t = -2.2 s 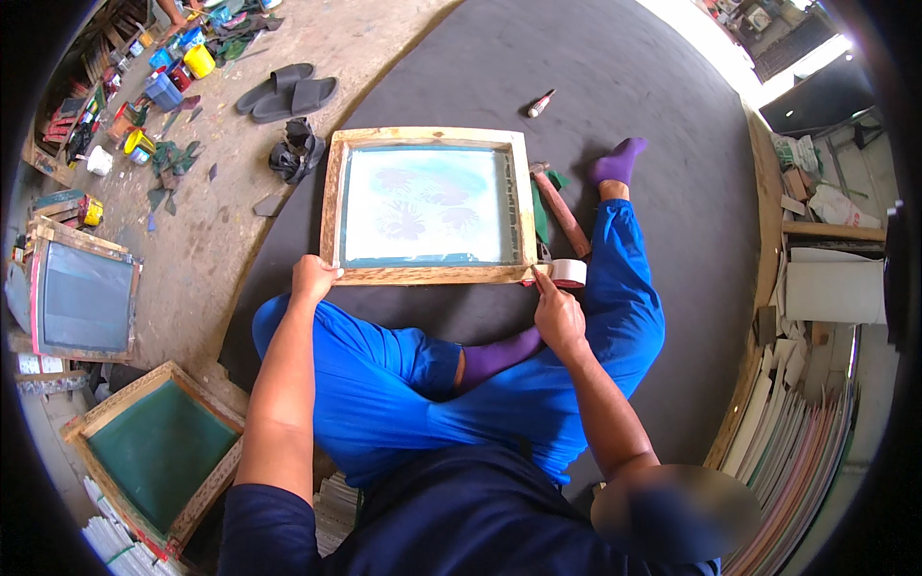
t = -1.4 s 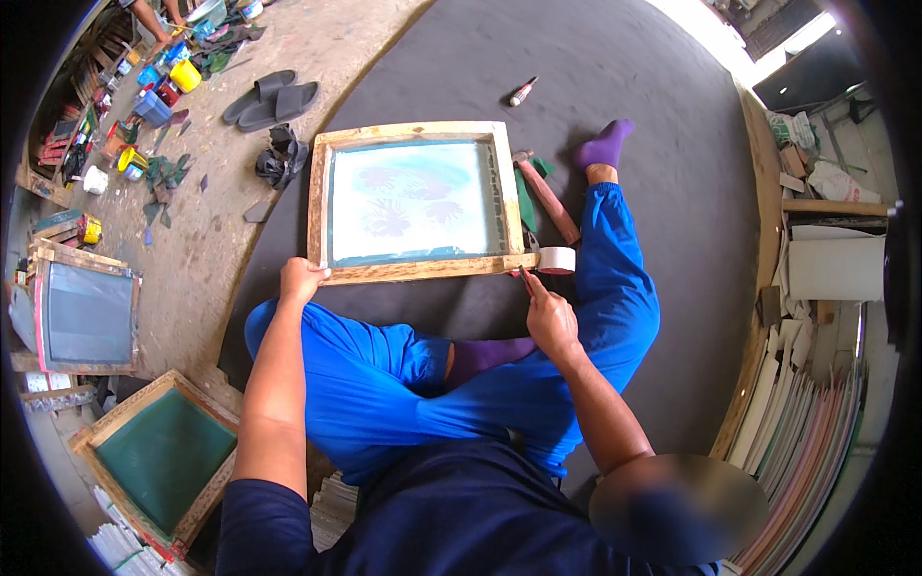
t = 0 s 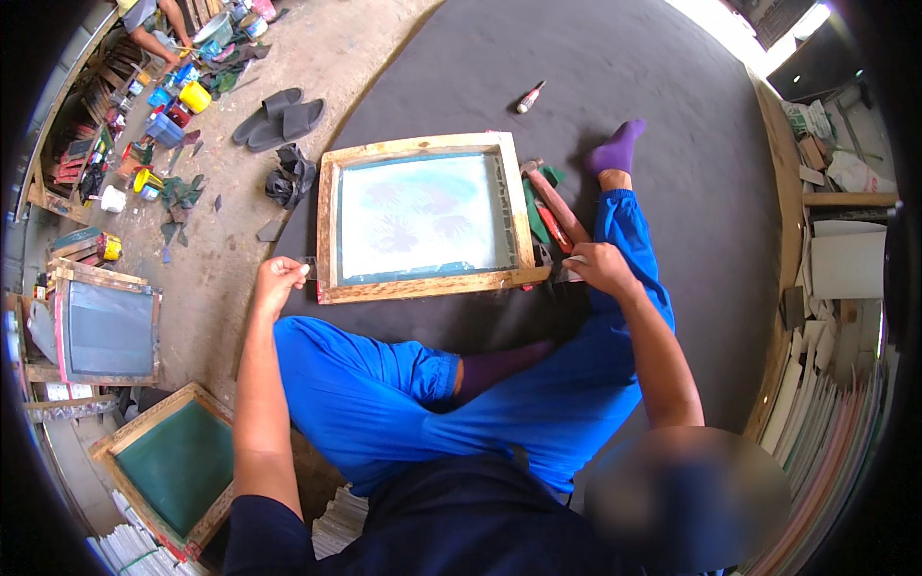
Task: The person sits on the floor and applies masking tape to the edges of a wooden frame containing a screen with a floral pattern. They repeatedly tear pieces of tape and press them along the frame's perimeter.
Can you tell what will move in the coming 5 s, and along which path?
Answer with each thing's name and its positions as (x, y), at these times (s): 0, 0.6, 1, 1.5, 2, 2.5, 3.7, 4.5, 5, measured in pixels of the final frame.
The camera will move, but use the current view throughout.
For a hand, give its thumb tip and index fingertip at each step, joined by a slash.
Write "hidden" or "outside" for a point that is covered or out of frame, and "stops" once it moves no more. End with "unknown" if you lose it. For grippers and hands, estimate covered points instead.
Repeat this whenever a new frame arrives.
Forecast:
roll of clear tape with red core: (575, 269) (588, 187) (583, 197) stops
strip of clear tape: (432, 278) (402, 191) (409, 182) (388, 192) (424, 231) (429, 255) (418, 272) stops
left hand: (308, 267)/(303, 269) (327, 186)/(321, 182) (391, 154)/(391, 144) (282, 127)/(284, 120) (292, 190)/(293, 184) (318, 250)/(318, 248) (329, 278)/(326, 274) (331, 280)/(332, 278) (334, 286)/(336, 284)
right hand: (566, 263)/(579, 261) (574, 194)/(577, 186) (428, 219)/(406, 183) (475, 250)/(476, 249) (558, 256)/(559, 255) (549, 246)/(550, 245) (529, 255)/(530, 250) (528, 265)/(523, 261) (528, 270)/(521, 268)

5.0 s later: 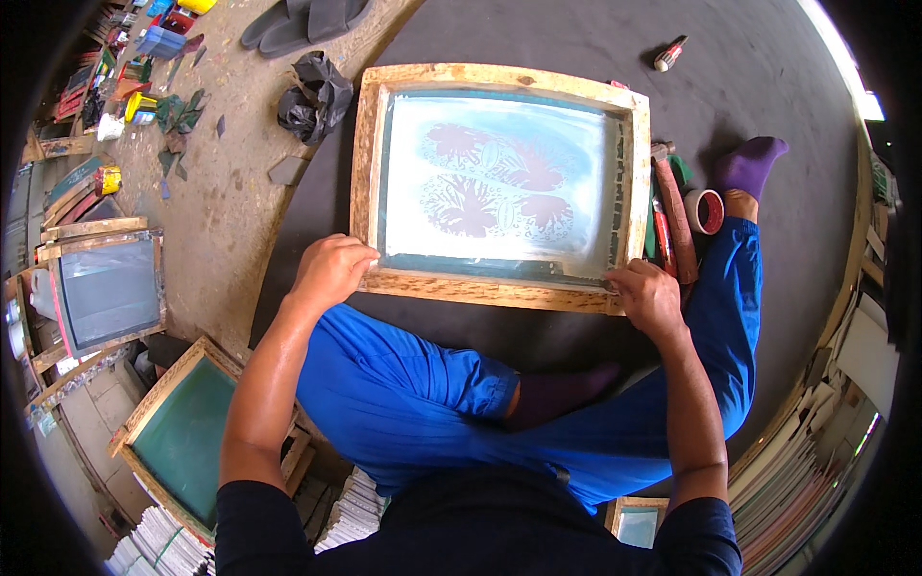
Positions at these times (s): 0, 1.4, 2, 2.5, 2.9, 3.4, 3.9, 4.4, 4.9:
left hand: (370, 259)/(372, 255) (376, 269)/(373, 270) (381, 265)/(376, 268) (378, 266)/(375, 267) (376, 265)/(374, 267) (377, 262)/(376, 265) (375, 260)/(374, 261) (375, 260)/(374, 260) (485, 310)/(484, 260)
right hand: (621, 284)/(613, 277) (619, 290)/(608, 284) (614, 287)/(609, 285) (610, 288)/(611, 288) (611, 288)/(613, 289) (611, 288)/(616, 289) (612, 285)/(616, 286) (614, 283)/(616, 285) (547, 302)/(553, 268)

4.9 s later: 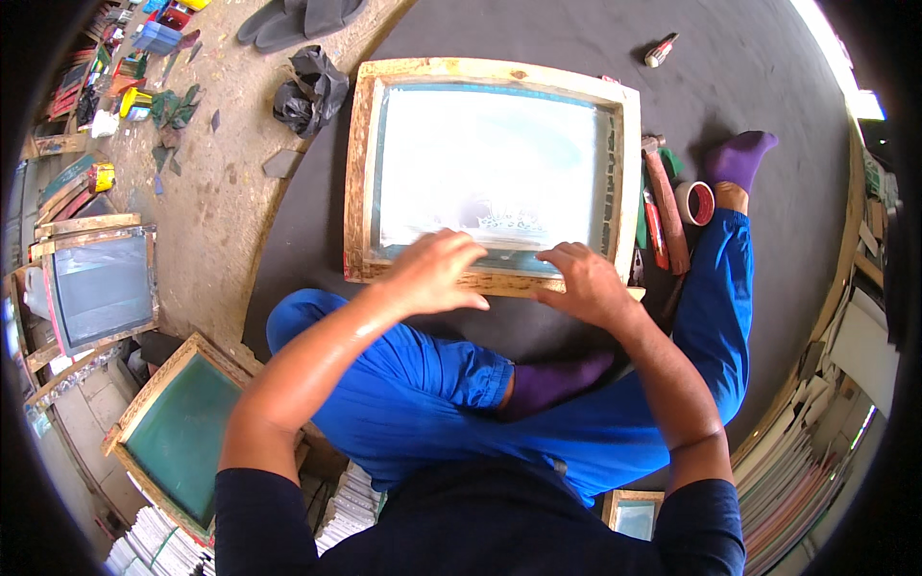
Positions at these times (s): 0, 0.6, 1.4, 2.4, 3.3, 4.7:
left hand: (478, 300)/(477, 251) (450, 304)/(446, 265) (360, 227)/(346, 231) (368, 228)/(354, 236) stops
right hand: (540, 292)/(545, 258) (559, 302)/(570, 270) (468, 305)/(479, 266) (384, 300)/(390, 253) (419, 280)/(413, 259) (415, 246)/(422, 244)

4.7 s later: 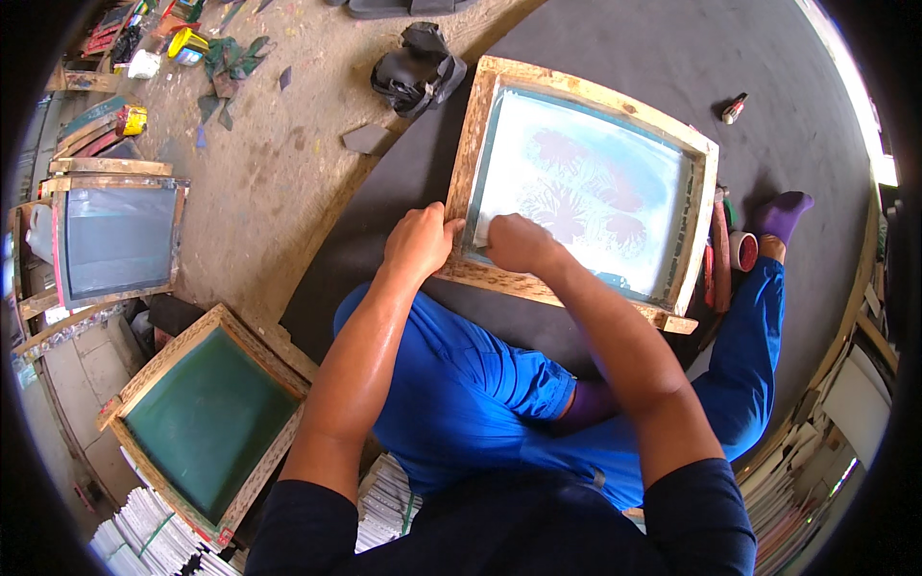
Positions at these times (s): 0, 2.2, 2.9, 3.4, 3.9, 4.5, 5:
left hand: (459, 220)/(438, 227) (454, 220)/(433, 214) (589, 331)/(577, 295) (647, 336)/(638, 299) (644, 332)/(639, 295) (654, 327)/(645, 289) (644, 331)/(643, 302)
right hand: (494, 250)/(499, 249) (586, 278)/(581, 281) (674, 282)/(664, 274) (696, 294)/(686, 284) (697, 300)/(689, 282) stops

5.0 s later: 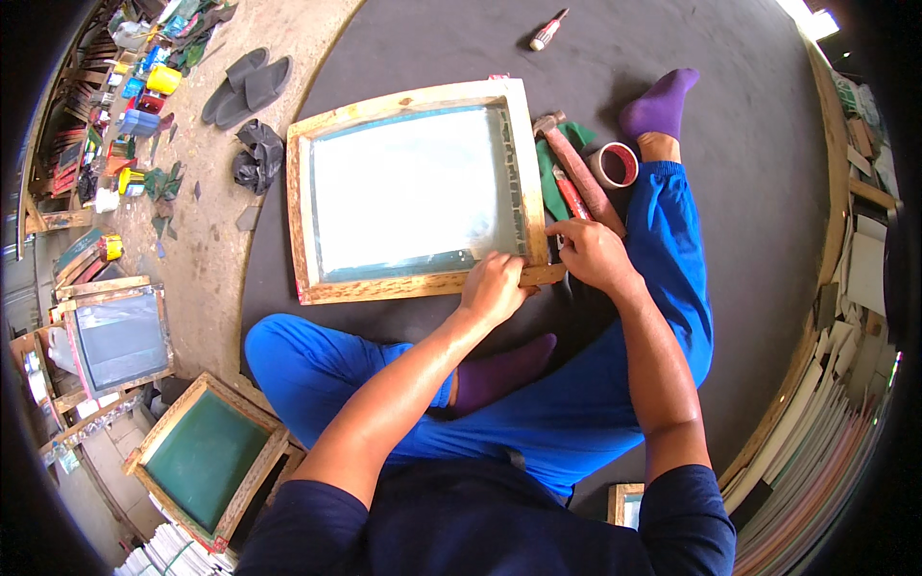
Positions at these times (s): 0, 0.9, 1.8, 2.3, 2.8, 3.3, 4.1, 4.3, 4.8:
strip of clear tape: (416, 264) (410, 271) (399, 278) (398, 277) (402, 277) (407, 276) (411, 274) (408, 274) (395, 277)
left hand: (533, 296)/(519, 268) (383, 301)/(373, 286) (313, 269)/(310, 288) (320, 275)/(311, 285) (319, 280)/(314, 287) (326, 282)/(309, 287) (319, 281)/(309, 281) (323, 282)/(308, 287) (316, 282)/(290, 258)
right hand: (568, 247)/(555, 232) (481, 289)/(481, 273) (360, 300)/(362, 284) (336, 307)/(332, 284) (356, 300)/(351, 279) (334, 309)/(336, 284) (332, 303)/(336, 284) (363, 296)/(367, 278) (501, 297)/(507, 276)

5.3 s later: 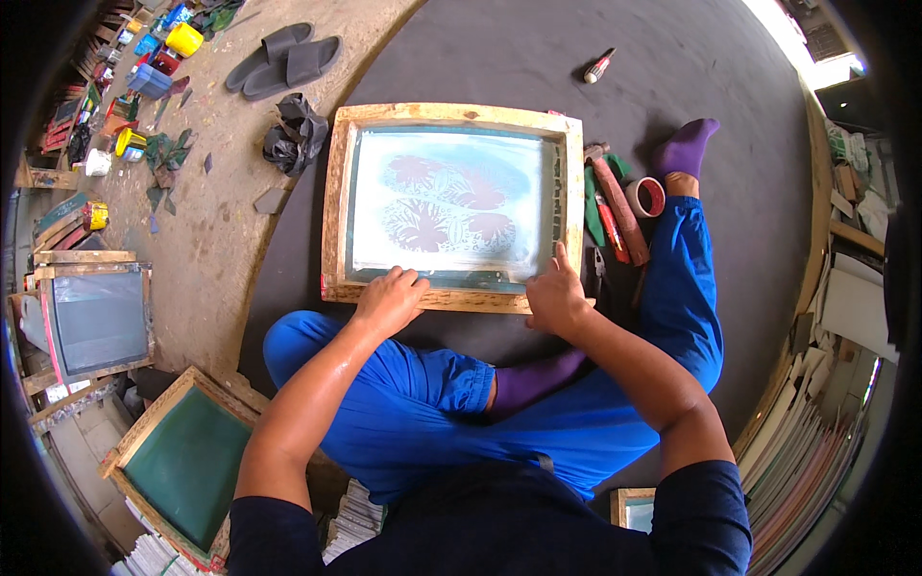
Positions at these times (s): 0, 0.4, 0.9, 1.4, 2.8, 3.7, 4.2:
roll of clear tape with red core: (645, 197) (645, 197) (645, 197) (644, 194) (568, 293) (575, 294) (611, 303)
left hand: (416, 312)/(421, 289) (423, 308)/(425, 286) (424, 296)/(426, 273) (419, 293)/(422, 268) (549, 272)/(543, 255) (500, 255)/(496, 257) (402, 253)/(403, 255)
right hand: (531, 326)/(543, 292) (539, 313)/(549, 270) (550, 281)/(556, 251) (619, 194)/(627, 181) (548, 248)/(551, 245) (573, 297)/(577, 263) (604, 306)/(611, 277)

